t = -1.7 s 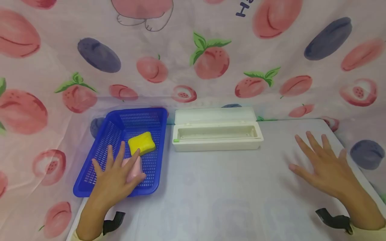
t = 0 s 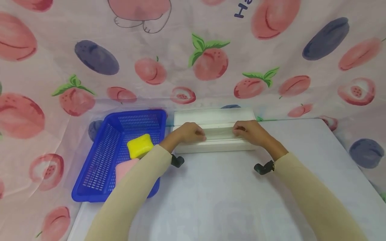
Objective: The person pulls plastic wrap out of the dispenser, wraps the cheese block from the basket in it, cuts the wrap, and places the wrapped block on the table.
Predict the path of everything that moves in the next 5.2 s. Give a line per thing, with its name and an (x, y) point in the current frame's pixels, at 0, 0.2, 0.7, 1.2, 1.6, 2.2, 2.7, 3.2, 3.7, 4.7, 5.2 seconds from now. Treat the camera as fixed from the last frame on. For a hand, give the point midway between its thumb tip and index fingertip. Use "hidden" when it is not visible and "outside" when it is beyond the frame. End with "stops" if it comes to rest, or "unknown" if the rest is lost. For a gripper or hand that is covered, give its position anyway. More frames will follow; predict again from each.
clear plastic wrap sheet: (218, 137) (217, 137) (218, 137) (216, 136) (218, 138) (218, 146) (219, 149) (220, 155) (220, 158) (223, 170) (222, 177)
left hand: (206, 138) (202, 138) (199, 133) (193, 137) (193, 140) (192, 158) (192, 161) (191, 175) (191, 176) (186, 202) (183, 217)
right hand: (235, 132) (234, 131) (236, 134) (243, 133) (247, 133) (250, 146) (255, 151) (257, 164) (261, 168) (271, 193) (276, 206)

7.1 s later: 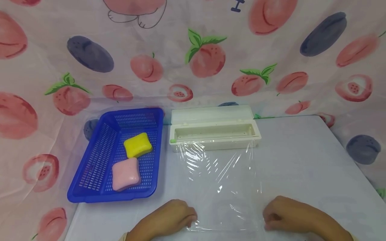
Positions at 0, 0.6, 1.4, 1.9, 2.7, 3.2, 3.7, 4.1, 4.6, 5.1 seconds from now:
pink cheese block: (126, 174) (126, 174) (126, 174) (126, 174) (126, 174) (125, 174) (130, 168) (137, 169) (141, 166) (184, 173)
left hand: (197, 222) (200, 201) (187, 200) (125, 150) (124, 166) (120, 166) (121, 166) (128, 168) (131, 174) (172, 179)
right hand: (267, 226) (244, 194) (244, 195) unknown

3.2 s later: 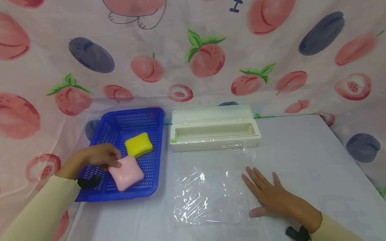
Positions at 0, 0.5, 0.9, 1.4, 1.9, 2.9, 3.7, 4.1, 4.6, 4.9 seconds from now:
pink cheese block: (126, 173) (131, 167) (137, 168) (142, 165) (184, 172) (222, 185) (219, 183) stops
left hand: (121, 166) (122, 165) (129, 167) (132, 172) (173, 178) (211, 189) (211, 188) (211, 188) (211, 189) (201, 205)

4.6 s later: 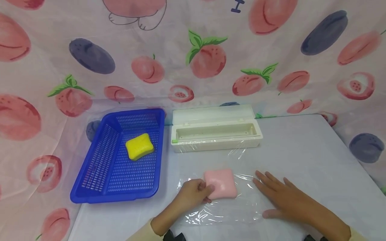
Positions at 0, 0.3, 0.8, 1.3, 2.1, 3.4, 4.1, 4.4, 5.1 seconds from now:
pink cheese block: (220, 184) (220, 183) (220, 183) (220, 183) (220, 183) (220, 183) (220, 182) (221, 181) (219, 169)
clear plastic wrap sheet: (218, 183) (218, 183) (218, 183) (218, 178) (218, 171) (218, 171) (219, 171) (219, 169) (219, 162)
left hand: (212, 190) (202, 206) (188, 227) (186, 214) (185, 183) (216, 194) (216, 190) (214, 182) (215, 169)
right hand: (257, 196) (259, 201) (261, 220) (261, 211) (256, 186) (229, 196) (228, 189) (226, 184) (225, 169)

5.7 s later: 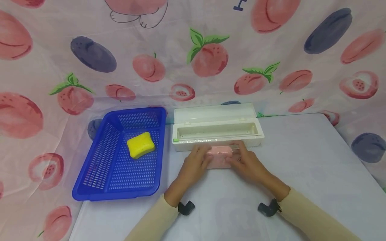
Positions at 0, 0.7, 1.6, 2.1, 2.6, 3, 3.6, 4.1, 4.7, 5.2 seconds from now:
green slide cutter: (176, 139) (176, 139) (176, 139) (175, 139) (177, 140) (181, 139) (201, 138) (221, 136) (242, 135) (259, 134)
left hand: (212, 151) (213, 150) (177, 140) stops
right hand: (227, 152) (225, 148) (186, 137) (182, 140) (184, 140) (188, 139) (206, 134) (226, 132) (249, 132) (264, 134)

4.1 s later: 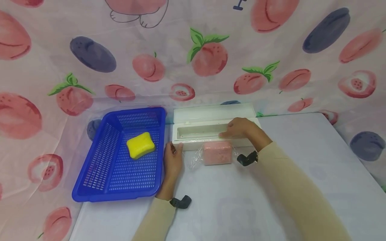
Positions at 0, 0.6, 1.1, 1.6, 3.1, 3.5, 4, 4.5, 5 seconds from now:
pink cheese block: (217, 153) (217, 153) (217, 153) (217, 153) (218, 153) (219, 158) (224, 178) (225, 180) (223, 176)
clear plastic wrap sheet: (218, 155) (218, 155) (218, 155) (218, 155) (218, 154) (219, 158) (224, 178) (225, 181) (223, 177)
green slide cutter: (221, 136) (242, 135) (258, 133) stops
left hand: (179, 141) (179, 141) (179, 142) (177, 140) (203, 153) (206, 151) (209, 174) (216, 178) (215, 170)
right hand: (226, 131) (249, 131) (264, 133) (261, 138) (229, 149) (229, 153) (232, 161) (238, 164) (233, 163)

